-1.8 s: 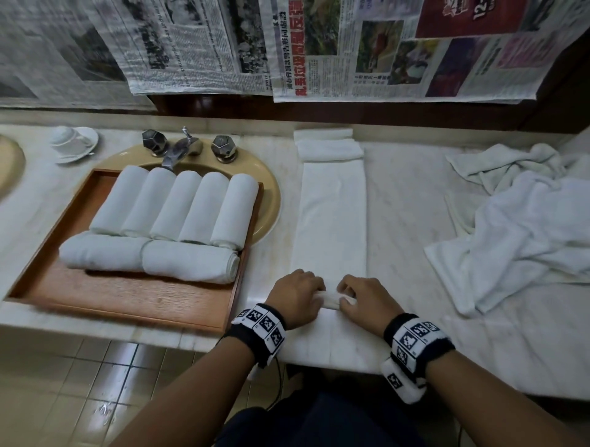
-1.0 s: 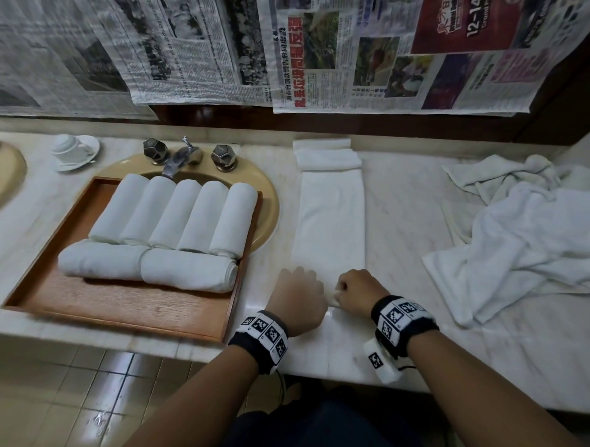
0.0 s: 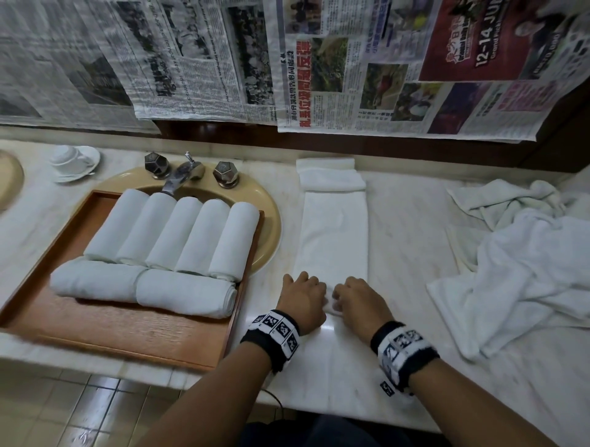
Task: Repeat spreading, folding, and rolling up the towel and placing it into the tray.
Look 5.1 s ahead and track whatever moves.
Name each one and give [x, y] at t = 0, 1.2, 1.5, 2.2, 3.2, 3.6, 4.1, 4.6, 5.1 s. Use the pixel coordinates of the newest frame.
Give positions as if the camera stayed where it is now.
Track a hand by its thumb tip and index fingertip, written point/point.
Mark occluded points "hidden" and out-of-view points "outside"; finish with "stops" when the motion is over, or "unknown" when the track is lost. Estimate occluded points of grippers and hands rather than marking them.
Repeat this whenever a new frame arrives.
white hand towel: [334, 241] [335, 231] [335, 249] [335, 242] [334, 231] [337, 237] [335, 264] [336, 256] [337, 249]
left hand: [318, 299]/[318, 298] [324, 293]/[325, 291] [323, 319]/[321, 315] [327, 294]/[329, 290] [331, 267]/[329, 263] [330, 281]/[331, 277] [326, 298]/[328, 294] [319, 305]/[331, 287] [335, 273]/[335, 266]
right hand: [340, 309]/[339, 303] [343, 292]/[337, 282] [340, 306]/[339, 302] [339, 287]/[340, 287] [347, 278]/[350, 274] [357, 279]/[347, 271] [352, 310]/[346, 299] [347, 281]/[343, 276] [354, 283]/[339, 260]

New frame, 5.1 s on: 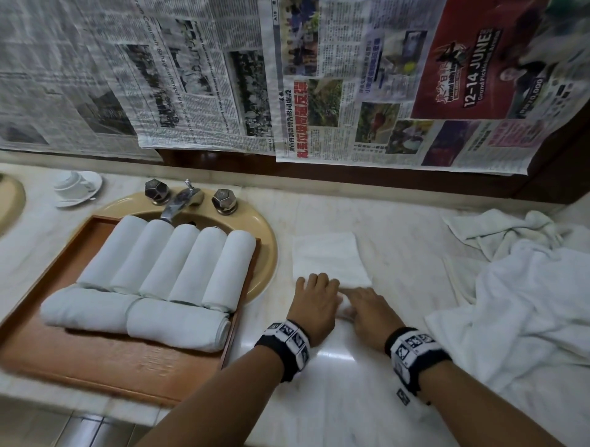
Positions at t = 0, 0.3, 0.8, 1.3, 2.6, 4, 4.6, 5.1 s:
white hand towel: [334, 278] [332, 291] [343, 290] [343, 268] [344, 288] [347, 293] [351, 346] [335, 324]
left hand: [331, 305]/[331, 297] [338, 321]/[337, 313] [336, 321]/[332, 315] [343, 290]/[335, 290] [343, 331]/[335, 312] [346, 284]/[335, 283] [336, 349]/[334, 345] [336, 300]/[326, 313]
right hand: [351, 315]/[336, 290] [353, 276]/[347, 282] [339, 248]/[342, 228] [360, 272]/[361, 283] [351, 313]/[351, 309] [351, 322]/[355, 293] [346, 333]/[350, 335] [349, 362]/[350, 325]

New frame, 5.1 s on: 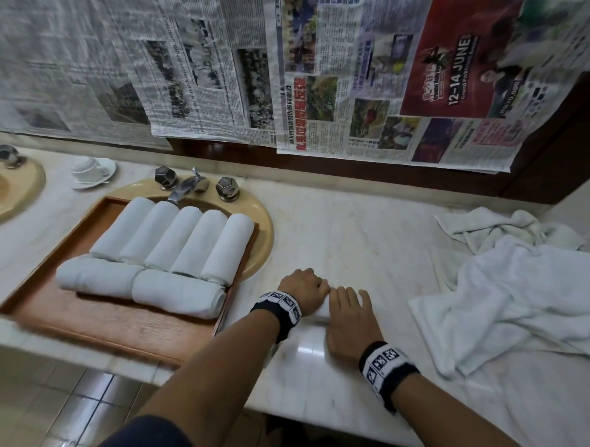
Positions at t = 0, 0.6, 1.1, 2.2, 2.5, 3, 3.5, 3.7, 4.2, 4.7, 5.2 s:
white hand towel: [324, 306] [325, 297] [288, 274] [171, 330] [165, 328] [171, 329] [150, 324] stops
white hand towel: [505, 297] [505, 297] [505, 297] [505, 297] [505, 297] [505, 297] [505, 297] [505, 297] [492, 307] [487, 306] [425, 287]
left hand: [325, 280]/[315, 293] [314, 293]/[312, 313] [307, 288]/[280, 266] [163, 341]/[168, 300] [140, 308]/[140, 293] [145, 304]/[157, 273] [267, 303]/[279, 280] [334, 299]/[339, 275] [397, 282]/[393, 256] [404, 281]/[395, 256] [347, 220]/[362, 235]
right hand: [333, 337]/[337, 304] [319, 317]/[342, 304] [275, 326]/[293, 294] [209, 296]/[214, 285] [197, 295]/[220, 286] [206, 299]/[227, 285] [330, 312]/[343, 298] [430, 308]/[443, 298] [548, 282]/outside [555, 261]/[563, 261] [394, 279]/[393, 246]

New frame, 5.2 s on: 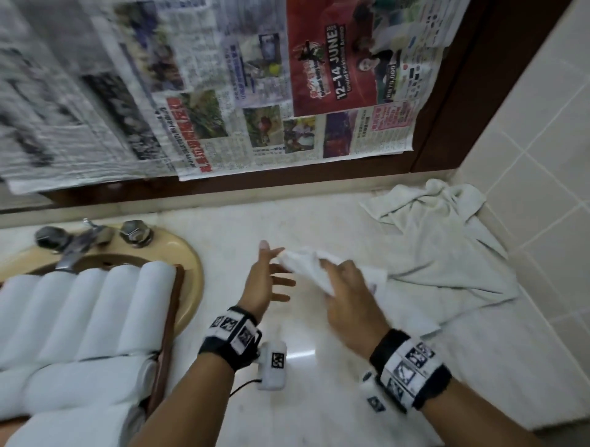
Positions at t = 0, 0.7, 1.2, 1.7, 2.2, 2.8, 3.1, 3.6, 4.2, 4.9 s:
white hand towel: [364, 286] [299, 305] [300, 335] [300, 320] [303, 272] [304, 282] [302, 268] [295, 252] [298, 253] [298, 241]
left hand: [267, 243]/[290, 252] [219, 349]/[216, 347] [251, 317]/[253, 282] [221, 220]/[223, 238] [211, 194]/[217, 206] [265, 306]/[254, 318] [262, 294]/[251, 290] [289, 280]/[280, 273] [273, 226]/[264, 238] [275, 267]/[271, 271]
right hand: [329, 293]/[320, 258] [308, 330]/[300, 323] [284, 309]/[285, 314] [298, 270]/[305, 280] [302, 177]/[307, 179] [299, 306]/[326, 320] [303, 288]/[310, 303] [291, 229]/[307, 236] [259, 295]/[277, 293] [293, 217]/[288, 224]

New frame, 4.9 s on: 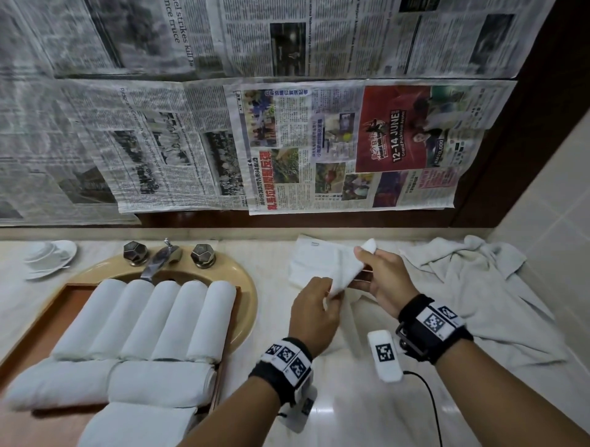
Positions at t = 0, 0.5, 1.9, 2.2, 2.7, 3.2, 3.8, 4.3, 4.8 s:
white hand towel: [336, 281] [349, 336] [343, 377] [346, 366] [341, 373] [338, 364] [331, 341] [331, 331] [330, 334]
left hand: [339, 293]/[336, 296] [354, 441]/[357, 422] [284, 437]/[264, 435] [278, 370]/[269, 383] [265, 352]/[258, 359] [341, 377]/[331, 340] [321, 311]/[308, 286] [312, 276]/[297, 255] [315, 262]/[306, 246]
right hand: [357, 252]/[352, 258] [389, 337]/[380, 345] [407, 417]/[416, 408] [391, 375]/[402, 375] [399, 348]/[402, 352] [341, 374]/[335, 342] [335, 310]/[336, 287] [344, 273]/[350, 254] [342, 262]/[344, 248]

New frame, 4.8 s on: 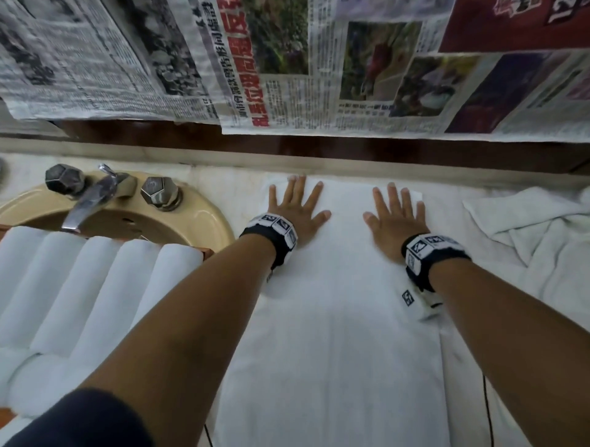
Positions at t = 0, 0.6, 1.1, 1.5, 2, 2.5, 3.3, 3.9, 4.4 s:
white hand towel: [336, 313] [337, 354] [341, 375] [343, 374] [347, 363] [335, 324] [349, 340] [322, 303] [320, 284]
left hand: [328, 211]/[318, 184] [296, 297]/[280, 256] [274, 404]/[250, 346] [308, 439]/[289, 379] [340, 357]/[326, 311] [423, 321]/[408, 312] [452, 275]/[451, 276] [283, 251]/[284, 250] [278, 229]/[278, 237]
right hand: [369, 215]/[376, 191] [403, 314]/[427, 283] [413, 397]/[433, 352] [390, 435]/[399, 381] [403, 371]/[407, 323] [426, 236]/[433, 243] [456, 222]/[457, 214] [339, 195]/[334, 186] [334, 175]/[335, 179]

